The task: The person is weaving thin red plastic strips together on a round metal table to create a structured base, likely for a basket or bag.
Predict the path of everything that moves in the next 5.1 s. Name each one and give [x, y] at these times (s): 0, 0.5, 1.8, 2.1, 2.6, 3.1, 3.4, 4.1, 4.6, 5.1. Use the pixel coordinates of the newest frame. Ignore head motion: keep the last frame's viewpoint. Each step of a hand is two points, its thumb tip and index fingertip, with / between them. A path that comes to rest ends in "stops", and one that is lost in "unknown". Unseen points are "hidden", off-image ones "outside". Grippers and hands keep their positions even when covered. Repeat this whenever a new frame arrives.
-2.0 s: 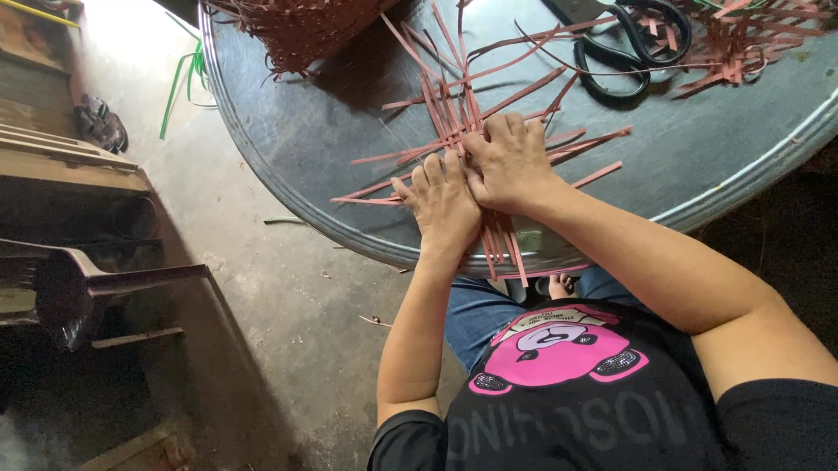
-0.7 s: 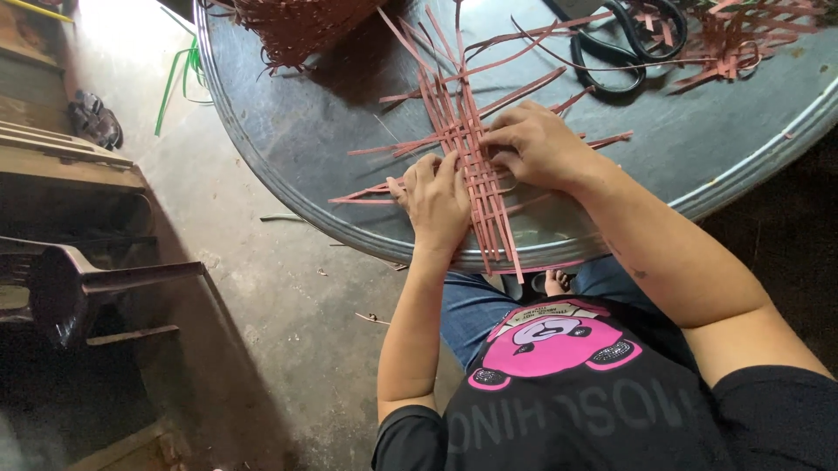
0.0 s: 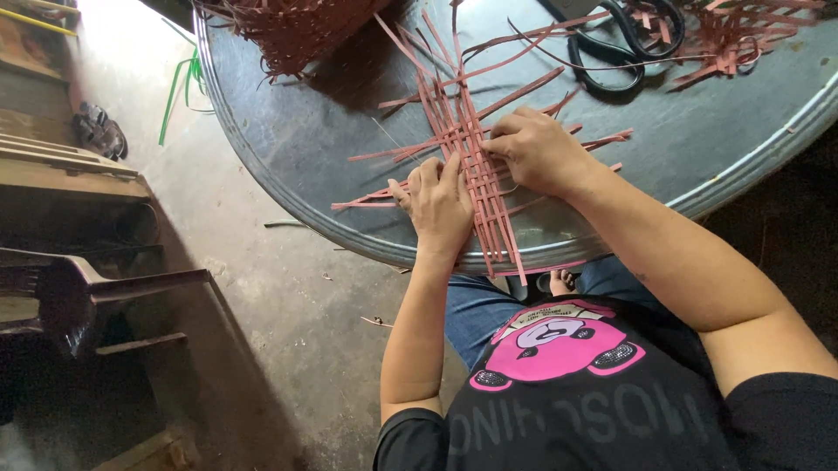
left hand: [462, 175]/[457, 158] [459, 176]/[452, 158] [453, 164]/[445, 152] [458, 166]/[445, 149] [459, 167]/[449, 161] [460, 169]/[449, 165] [460, 169]/[450, 166] [458, 170]/[441, 142] [467, 160]/[448, 133] [467, 161]/[448, 132]
right hand: [489, 153]/[484, 149] [487, 150]/[485, 143] [472, 153]/[472, 129] [471, 148]/[476, 137] [467, 154]/[476, 139] [466, 154]/[477, 141] [466, 155]/[476, 142] [486, 130]/[480, 111] [476, 139]/[472, 123] [468, 135]/[468, 123]

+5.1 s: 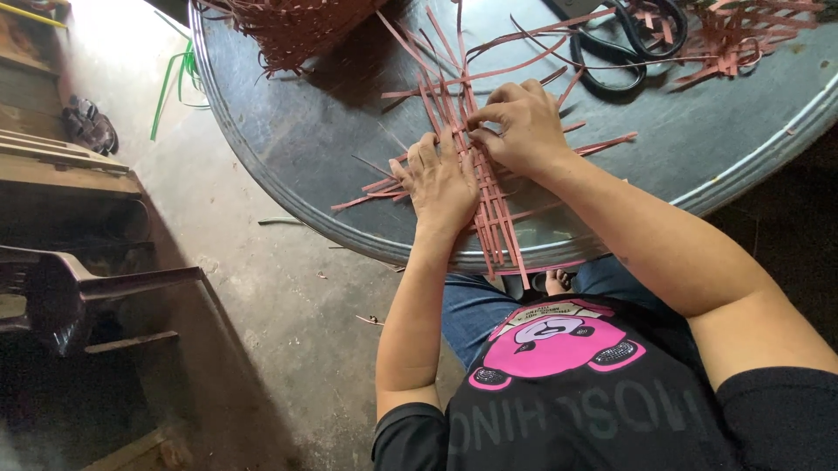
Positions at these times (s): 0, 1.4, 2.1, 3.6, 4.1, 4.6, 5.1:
left hand: [468, 159]/[449, 130] [474, 157]/[449, 138] [473, 160]/[449, 142] [466, 159]/[454, 145] [467, 159]/[454, 149] [463, 159]/[455, 148] [460, 184]/[463, 163]
right hand: [470, 133]/[470, 121] [479, 147]/[489, 122] [475, 148]/[479, 122] [490, 132]/[492, 128] [485, 134]/[494, 129] [486, 138]/[491, 131] [505, 174]/[493, 159]

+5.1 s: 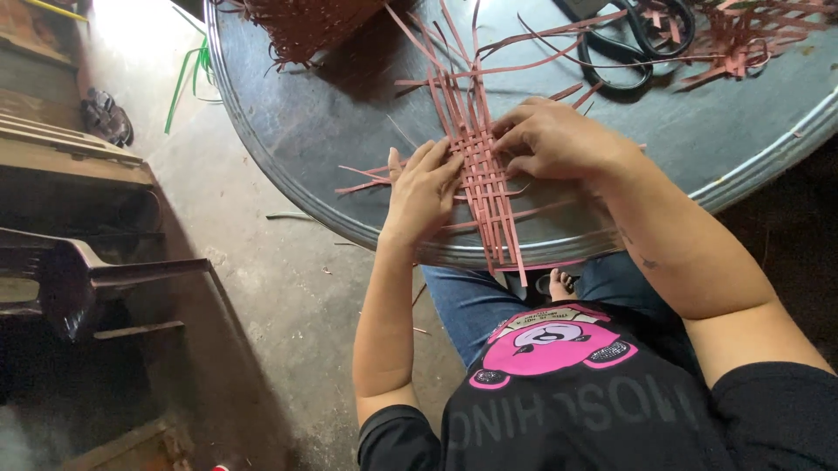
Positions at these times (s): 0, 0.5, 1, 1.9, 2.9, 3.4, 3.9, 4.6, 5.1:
left hand: [462, 178]/[465, 158] [465, 180]/[475, 160] [473, 177]/[478, 163] [472, 176]/[477, 163] [473, 174]/[475, 162] [461, 189]/[475, 158] [458, 192]/[459, 183] stops
right hand: [506, 170]/[495, 154] [503, 162]/[491, 159] [495, 165]/[489, 158] [493, 161]/[491, 154] [501, 158]/[494, 154] [504, 174]/[496, 176] [501, 171]/[496, 167] stops

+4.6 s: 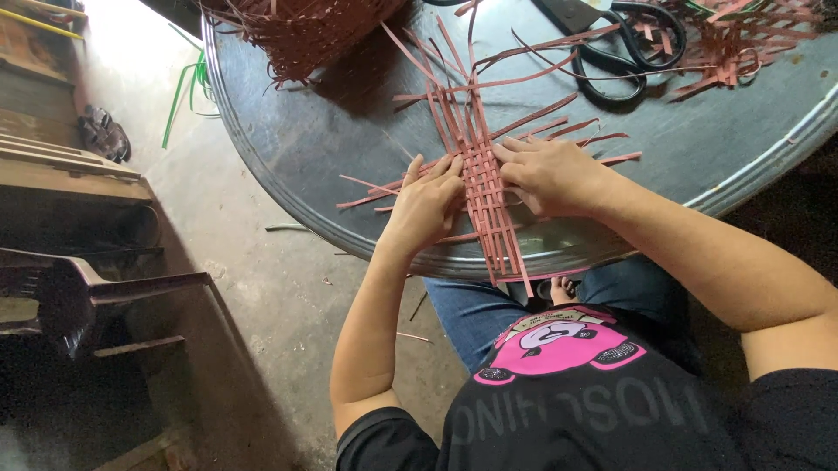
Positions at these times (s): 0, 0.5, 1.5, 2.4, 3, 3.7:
left hand: [457, 205]/[460, 195] [461, 204]/[459, 196] [467, 212]/[455, 207] [470, 230]/[458, 209] [474, 243]/[465, 231] [471, 230]/[467, 216]
right hand: [503, 188]/[500, 183] [502, 185]/[497, 179] [504, 201]/[502, 200] [503, 203]/[508, 197] [518, 234]/[517, 228] [512, 214]/[506, 206]

